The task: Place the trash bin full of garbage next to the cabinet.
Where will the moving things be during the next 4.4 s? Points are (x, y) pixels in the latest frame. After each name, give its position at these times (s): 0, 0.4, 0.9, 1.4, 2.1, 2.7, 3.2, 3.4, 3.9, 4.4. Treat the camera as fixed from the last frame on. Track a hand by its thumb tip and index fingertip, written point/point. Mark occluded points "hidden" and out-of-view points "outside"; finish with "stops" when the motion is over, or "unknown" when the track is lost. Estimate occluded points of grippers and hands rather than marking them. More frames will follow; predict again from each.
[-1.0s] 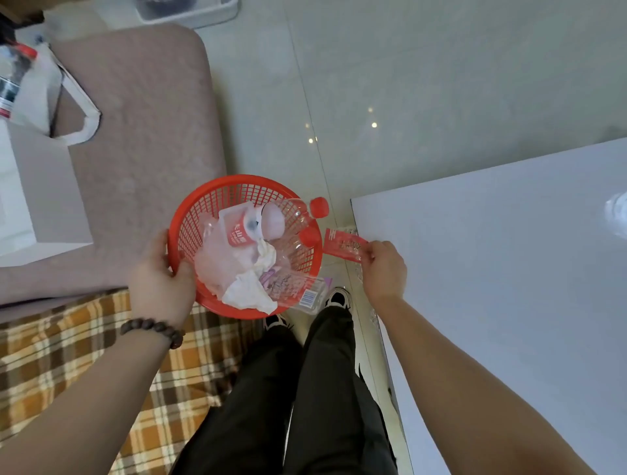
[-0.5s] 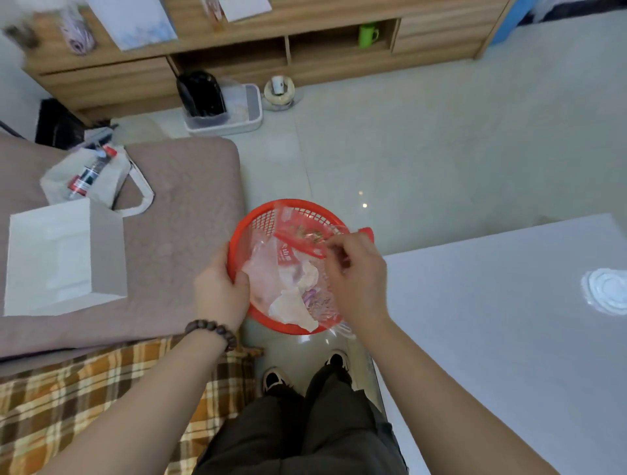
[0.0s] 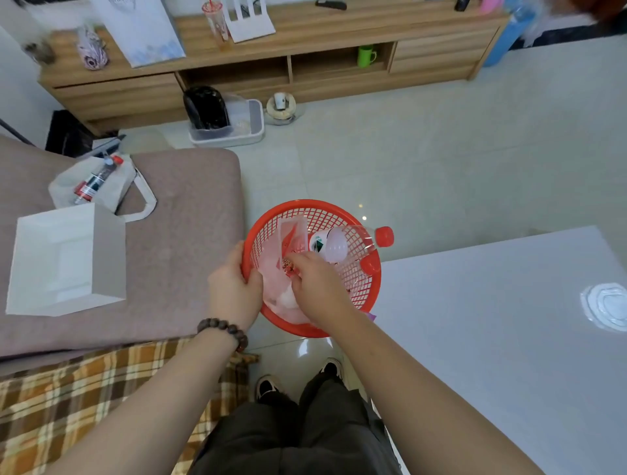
red plastic mesh trash bin: (312, 268) (302, 254) (313, 216) (288, 128) (339, 60) (461, 21) (494, 2) outside outside (506, 21)
long red snack wrapper: (295, 247) (302, 254) (314, 211) (285, 124) (336, 59) (460, 19) (493, 1) outside outside (505, 22)
left hand: (251, 269)/(255, 239) (249, 259)/(248, 232) (258, 218)/(261, 193) (245, 119)/(249, 109) (302, 51)/(307, 46) (432, 6)/(428, 5) outside outside outside (485, 27)/(474, 25)
right hand: (297, 269)/(285, 253) (365, 246)/(362, 226) (363, 218)/(370, 196) (331, 138)/(337, 116) (374, 64)/(385, 52) (494, 32)/(505, 18) outside outside outside (524, 16)/(522, 11)

